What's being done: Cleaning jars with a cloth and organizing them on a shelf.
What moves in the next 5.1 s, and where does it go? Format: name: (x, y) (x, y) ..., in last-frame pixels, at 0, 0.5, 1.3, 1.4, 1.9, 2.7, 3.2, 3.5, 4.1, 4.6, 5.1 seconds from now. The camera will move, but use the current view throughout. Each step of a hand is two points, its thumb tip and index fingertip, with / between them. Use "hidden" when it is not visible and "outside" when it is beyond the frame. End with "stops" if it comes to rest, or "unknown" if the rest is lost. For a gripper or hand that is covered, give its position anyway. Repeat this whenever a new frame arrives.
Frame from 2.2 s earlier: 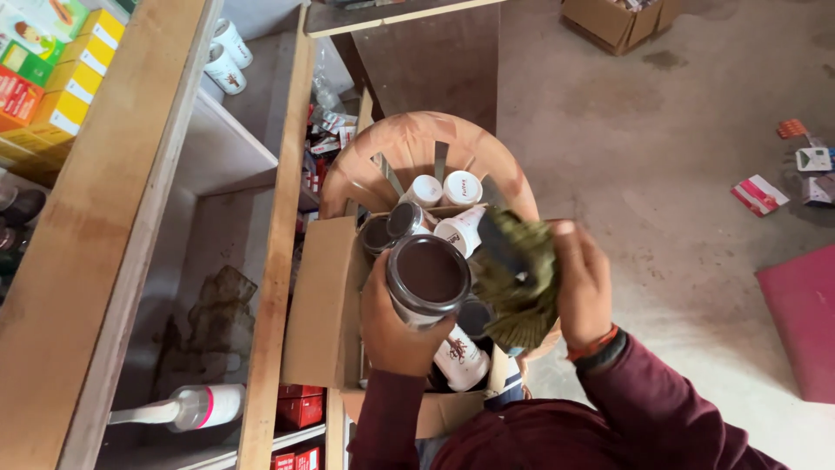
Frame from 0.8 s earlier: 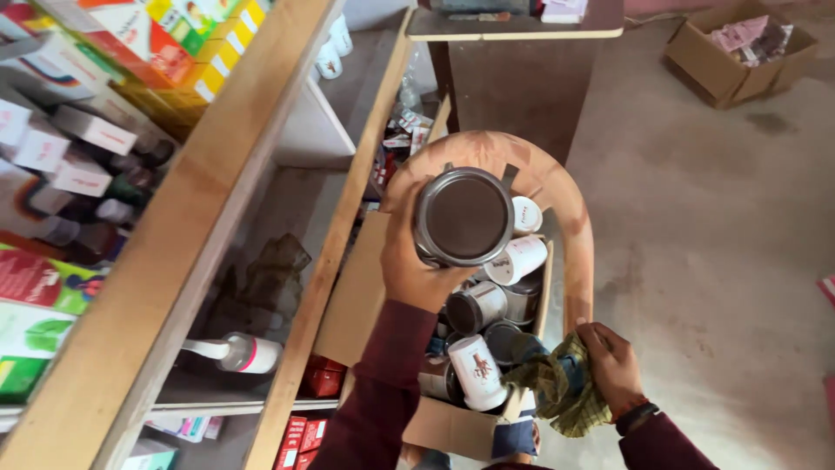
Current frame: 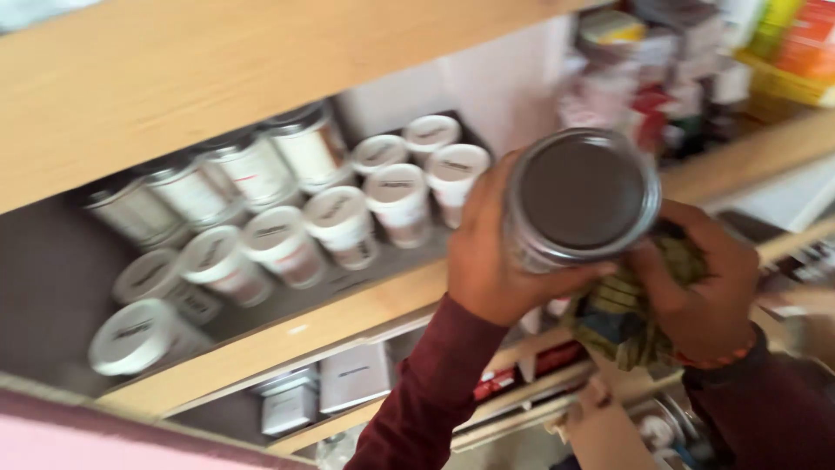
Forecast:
green checked cloth: (629, 307) (456, 276) (447, 267) (444, 265) (449, 267) (451, 264) (466, 254) (626, 286) outside outside outside
white jar with dark brown lid: (578, 202) (211, 219) (334, 158) (351, 148) (378, 150) (370, 142) (381, 135) (446, 106) hidden hidden hidden
white jar with dark brown lid: (832, 443) (832, 443) (832, 443) (832, 443) (832, 443) (832, 443) (832, 443) (832, 443) (832, 443) (832, 443) outside
left hand: (610, 277)/(527, 154) (289, 253)/(192, 200) (368, 170)/(325, 137) (387, 155)/(342, 124) (385, 136)/(353, 118) (388, 149)/(336, 147) (394, 164)/(352, 142) (494, 225)/(483, 197) (711, 408)/(741, 376) (823, 451)/(826, 429) (798, 468)/(790, 384)
right hand: (635, 242)/(647, 210) (406, 204)/(419, 191) (418, 198)/(435, 200) (418, 192)/(431, 193) (418, 193)/(431, 196) (419, 187)/(432, 189) (466, 199)/(470, 198) (691, 240)/(664, 243) outside outside outside

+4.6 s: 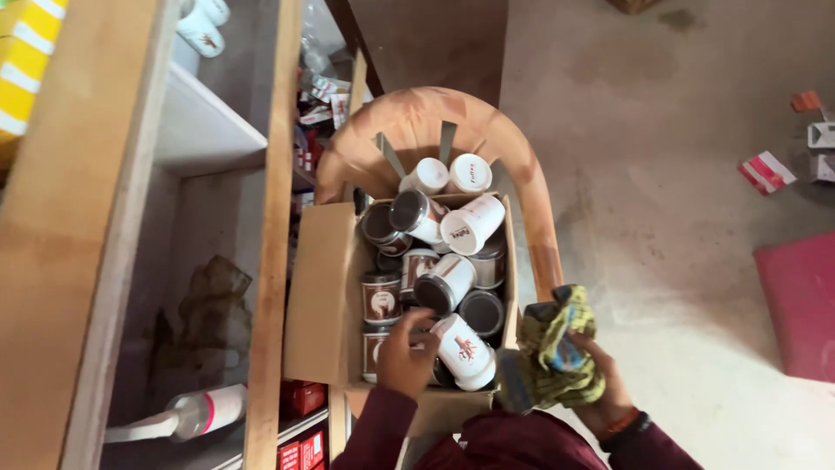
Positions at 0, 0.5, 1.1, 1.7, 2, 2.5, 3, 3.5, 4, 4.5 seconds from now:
green checked cloth: (553, 355) (575, 356) (562, 320) (437, 314) (476, 278) (428, 353) (475, 298) (480, 305) (476, 288) (443, 319)
white jar with dark brown lid: (445, 283) (444, 281) (423, 275) (398, 304) (427, 340) (393, 305) (411, 357) (410, 329) (406, 346) (389, 311)
left hand: (440, 336)/(429, 312) (461, 311)/(407, 271) (444, 303)/(380, 249) (439, 326)/(350, 266) (441, 338)/(368, 271) (399, 302)/(364, 274) (371, 331)/(348, 283) (445, 363)/(393, 293) (428, 367)/(397, 301) (410, 322)/(384, 283)
right hand: (577, 335)/(548, 330) (604, 343)/(575, 335) (578, 309)/(561, 295) (431, 343)/(437, 287) (469, 271)/(456, 253) (433, 370)/(433, 315) (469, 315)/(442, 300) (469, 312)/(466, 295) (476, 291)/(445, 278) (433, 325)/(432, 286)

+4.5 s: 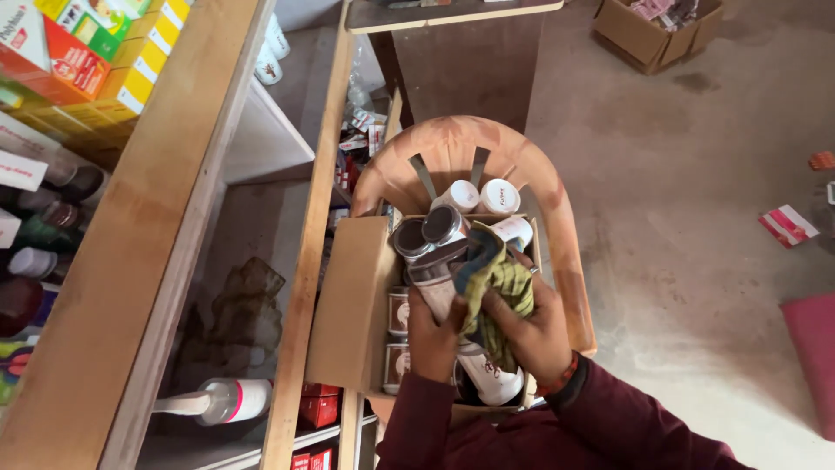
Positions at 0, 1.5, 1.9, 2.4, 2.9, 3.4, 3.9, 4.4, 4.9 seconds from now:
green checked cloth: (496, 290) (507, 297) (491, 301) (515, 295) (504, 292) (506, 295) (513, 280) (566, 260) (462, 297)
white jar with dark brown lid: (444, 285) (441, 303) (433, 280) (451, 303) (446, 295) (444, 303) (456, 308) (460, 298) (438, 310)
left hand: (462, 296)/(437, 264) (419, 277)/(420, 268) (458, 289)/(428, 261) (442, 289)/(407, 259) (466, 296)/(432, 264) (426, 291)/(417, 260) (472, 314)/(444, 272) (481, 336)/(424, 256) (500, 343)/(466, 279)
right hand: (487, 294)/(487, 261) (507, 300)/(486, 295) (488, 304)/(481, 284) (512, 288)/(484, 290) (501, 301)/(487, 290) (505, 288)/(484, 296) (518, 281)/(498, 273) (580, 245)/(561, 230) (477, 309)/(450, 263)

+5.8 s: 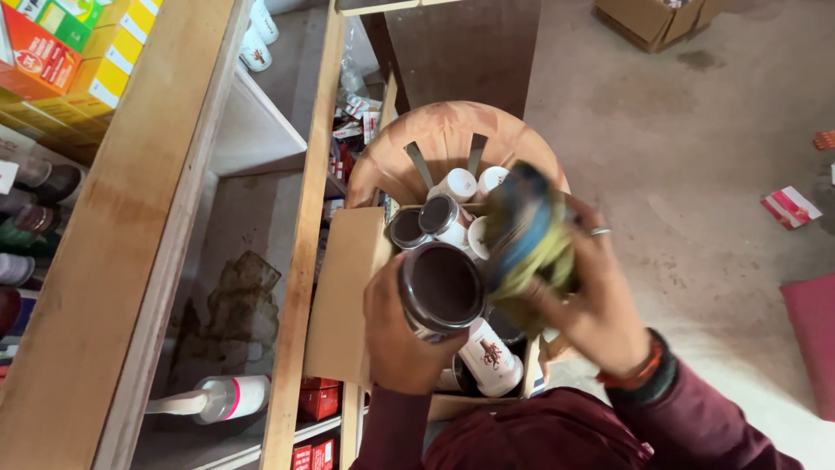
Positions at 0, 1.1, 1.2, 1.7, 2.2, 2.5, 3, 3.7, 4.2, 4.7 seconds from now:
green checked cloth: (526, 245) (486, 268) (488, 286) (509, 290) (468, 291) (475, 264) (467, 304) (487, 274) (503, 275) (473, 259)
white jar with dark brown lid: (441, 292) (454, 299) (446, 293) (439, 296) (416, 275) (411, 276) (416, 269) (427, 269) (431, 272) (418, 271)
left hand: (467, 325)/(403, 255) (479, 328)/(428, 254) (474, 327)/(419, 256) (474, 328)/(403, 261) (402, 273)/(458, 255) (407, 274)/(449, 252) (370, 273)/(415, 247) (393, 267)/(438, 240) (383, 267)/(422, 239) (405, 268)/(417, 253)
right hand: (523, 274)/(528, 220) (484, 276)/(489, 258) (488, 298)/(494, 281) (503, 260)/(502, 252) (470, 312)/(475, 271) (473, 274)/(481, 244) (465, 329)/(476, 291) (475, 298)/(487, 254) (502, 280)/(511, 244) (474, 236)/(487, 222)

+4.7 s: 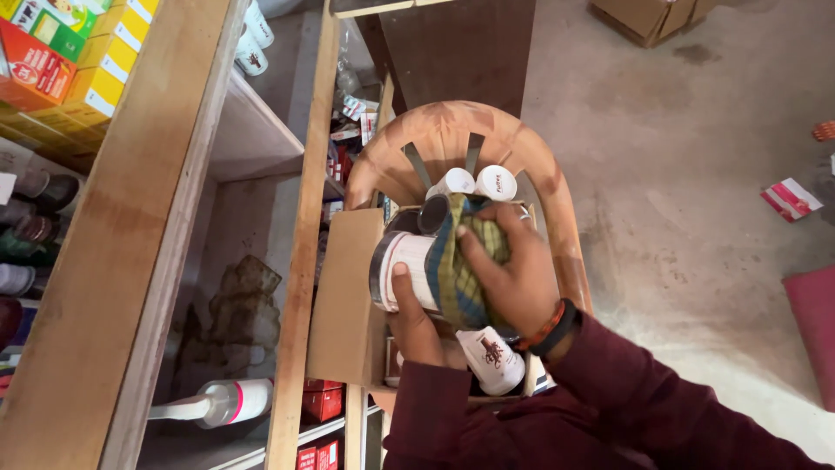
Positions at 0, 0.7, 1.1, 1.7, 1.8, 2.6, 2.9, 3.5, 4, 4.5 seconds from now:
green checked cloth: (463, 258) (528, 295) (481, 276) (520, 315) (528, 312) (523, 345) (464, 357) outside outside outside
white jar with dark brown lid: (410, 272) (415, 267) (425, 268) (404, 271) (406, 273) (419, 341) (338, 428) outside hidden hidden
left hand: (396, 270)/(409, 253) (355, 277)/(394, 242) (390, 269)/(436, 239) (345, 278)/(386, 249) (349, 278)/(387, 248) (444, 353)/(381, 300) (401, 445)/(293, 388) outside unknown
right hand: (464, 236)/(476, 221) (540, 265)/(521, 249) (477, 278)/(498, 228) (532, 284)/(524, 281) (535, 273)/(522, 271) (528, 306)/(510, 312) (463, 320)/(445, 324) outside/(246, 450) outside outside

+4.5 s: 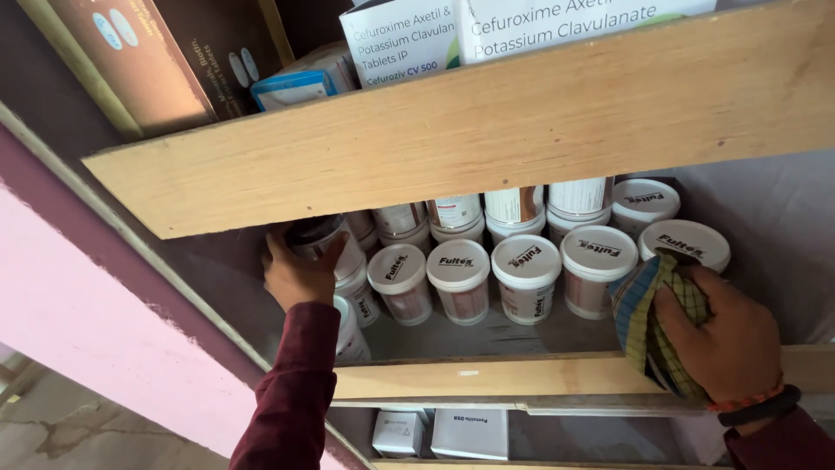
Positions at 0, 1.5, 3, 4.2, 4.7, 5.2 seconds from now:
green checked cloth: (659, 320) (783, 466) outside outside outside outside
left hand: (346, 237)/(287, 227) (492, 383)/(479, 356) outside outside outside outside
right hand: (662, 289)/(676, 269) outside outside outside outside outside

